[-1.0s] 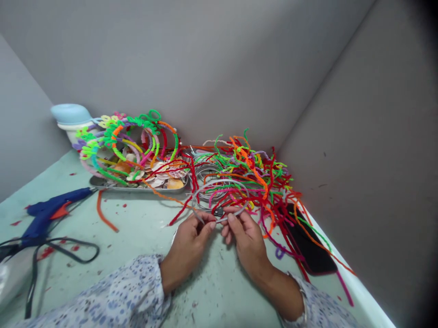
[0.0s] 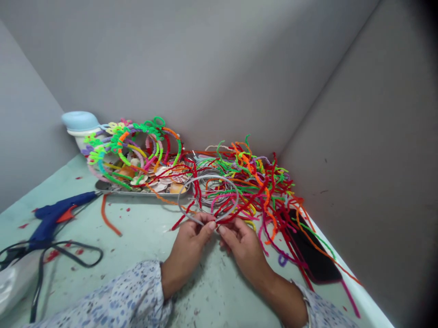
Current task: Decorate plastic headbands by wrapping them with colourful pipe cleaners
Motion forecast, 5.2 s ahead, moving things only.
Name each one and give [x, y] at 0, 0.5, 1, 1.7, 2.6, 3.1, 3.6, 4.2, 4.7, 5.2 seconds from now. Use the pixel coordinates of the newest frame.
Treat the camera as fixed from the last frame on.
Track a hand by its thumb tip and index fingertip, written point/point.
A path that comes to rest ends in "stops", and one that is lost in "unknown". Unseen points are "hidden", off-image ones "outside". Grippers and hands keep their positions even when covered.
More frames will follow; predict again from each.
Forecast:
plain white plastic headband: [209, 177] [212, 187] [210, 194] [211, 177] [220, 197] [221, 194] [221, 194] [232, 183] [234, 199] [232, 207]
red pipe cleaner: [240, 210] [246, 225] [247, 229] [240, 208] [254, 227] [255, 226] [251, 220] [252, 233] [249, 226] [250, 222]
left hand: [218, 221]/[217, 224] [219, 224]/[218, 227] [219, 226]/[219, 229] [223, 227]/[223, 226] [225, 226]/[219, 238] [221, 224]/[219, 236] [222, 225]/[218, 238] [219, 228]/[217, 224] stops
right hand: [221, 227]/[219, 226] [222, 230]/[221, 230] [221, 231]/[220, 232] [232, 223]/[232, 218] [233, 221]/[227, 220] [234, 221]/[228, 223] [233, 223]/[228, 223] stops

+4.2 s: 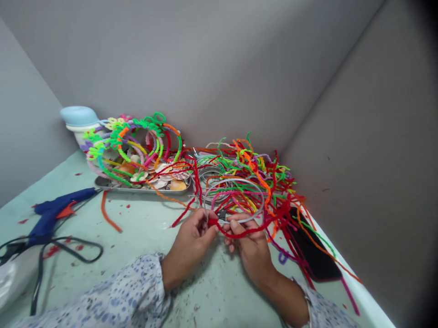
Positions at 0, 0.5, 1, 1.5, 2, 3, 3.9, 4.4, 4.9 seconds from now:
plain white plastic headband: [233, 180] [236, 196] [234, 204] [231, 224] [234, 214] [218, 237] [216, 240] [232, 218] [235, 211]
red pipe cleaner: [253, 231] [251, 223] [252, 219] [250, 220] [252, 217] [254, 236] [250, 234] [248, 214] [247, 213]
left hand: [220, 225]/[218, 221] [218, 224]/[216, 221] [221, 224]/[216, 223] [222, 226]/[216, 226] [222, 224]/[219, 227] [214, 229]/[214, 232] [216, 224]/[211, 233] [217, 224]/[215, 219] [219, 227]/[219, 222]
right hand: [234, 220]/[229, 222] [231, 220]/[228, 222] [232, 221]/[227, 221] [230, 222]/[225, 226] [231, 219]/[226, 230] [226, 230]/[221, 231] [226, 231]/[220, 231] [230, 218]/[226, 225] [231, 216]/[228, 224]

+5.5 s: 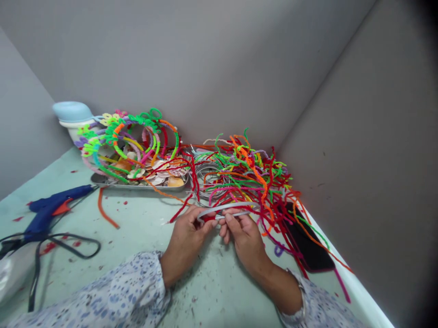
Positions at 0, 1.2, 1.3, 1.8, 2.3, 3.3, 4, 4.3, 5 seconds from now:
plain white plastic headband: [228, 206] [231, 232] [232, 229] [218, 209] [211, 186] [218, 202] [221, 216] [217, 209] [231, 224]
red pipe cleaner: [242, 207] [240, 207] [241, 206] [233, 197] [238, 203] [249, 216] [251, 222] stops
left hand: [216, 221]/[216, 216] [219, 223]/[217, 225] [219, 223]/[218, 224] [213, 213]/[212, 220] [214, 213]/[211, 224] [220, 219]/[215, 229] [214, 218]/[212, 232] [216, 216]/[212, 234] [217, 224]/[214, 219]
right hand: [228, 213]/[224, 216] [227, 214]/[223, 216] [228, 212]/[224, 215] [223, 215]/[220, 213] [219, 219]/[219, 221] [228, 214]/[226, 216] stops

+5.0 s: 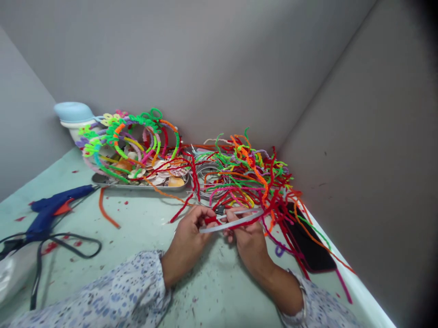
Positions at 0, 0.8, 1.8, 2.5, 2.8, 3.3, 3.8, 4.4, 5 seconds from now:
plain white plastic headband: [231, 224] [231, 249] [226, 230] [227, 190] [228, 172] [227, 179] stops
red pipe cleaner: [253, 221] [246, 220] [241, 214] [242, 205] [232, 197] [223, 196] stops
left hand: [218, 224]/[214, 219] [217, 220]/[212, 220] [215, 218]/[212, 225] [217, 210]/[216, 219] [218, 216]/[216, 212] [215, 216]/[216, 215] [210, 212]/[210, 216] stops
right hand: [227, 213]/[226, 219] [226, 213]/[225, 218] [224, 217]/[223, 233] [227, 211]/[220, 211] [231, 207]/[224, 208] [229, 206]/[219, 212] stops

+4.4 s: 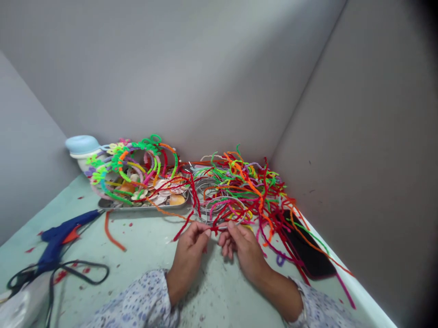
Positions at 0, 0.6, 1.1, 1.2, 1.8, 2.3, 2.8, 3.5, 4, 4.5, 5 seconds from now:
plain white plastic headband: [225, 198] [225, 197] [223, 192] [223, 190] [219, 188] [215, 184] [213, 182] [211, 179] [217, 182] stops
red pipe cleaner: [222, 210] [222, 209] [223, 212] [223, 212] [224, 209] [223, 211] [224, 211] [224, 214] [241, 224] [249, 235] [251, 235]
left hand: [211, 230]/[211, 235] [211, 227]/[212, 238] [216, 229]/[215, 231] [217, 230]/[216, 234] [220, 234]/[221, 230] [219, 232]/[219, 227] [217, 230]/[218, 226] [217, 228]/[217, 224] [219, 232]/[217, 232] stops
right hand: [230, 220]/[218, 230] [228, 221]/[217, 229] [226, 222]/[217, 229] [226, 224]/[217, 228] [232, 224]/[224, 220] [232, 223]/[227, 215] [237, 221]/[231, 212] [236, 226]/[229, 228] [223, 235]/[222, 226] [220, 235]/[222, 234] [219, 235]/[220, 234]

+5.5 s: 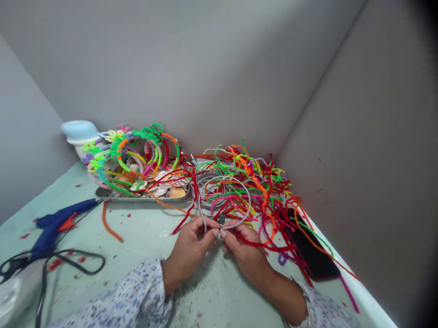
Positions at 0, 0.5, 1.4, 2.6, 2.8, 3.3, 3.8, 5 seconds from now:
plain white plastic headband: [224, 177] [224, 178] [231, 194] [219, 182] [221, 186] [225, 202] [219, 222] [228, 209]
red pipe cleaner: [256, 244] [254, 239] [252, 237] [243, 224] [243, 225] [253, 240] [245, 228] [243, 225]
left hand: [222, 230]/[220, 229] [220, 230]/[220, 231] [219, 232]/[222, 234] [216, 227]/[217, 228] [217, 228]/[218, 230] [218, 228]/[216, 240] [219, 228]/[220, 237] [217, 233]/[220, 233]
right hand: [221, 230]/[222, 229] [221, 229]/[220, 235] [224, 234]/[224, 246] [224, 231]/[225, 230] [231, 222]/[230, 224] [230, 222]/[227, 223] [229, 223]/[225, 226] [228, 225]/[227, 226]

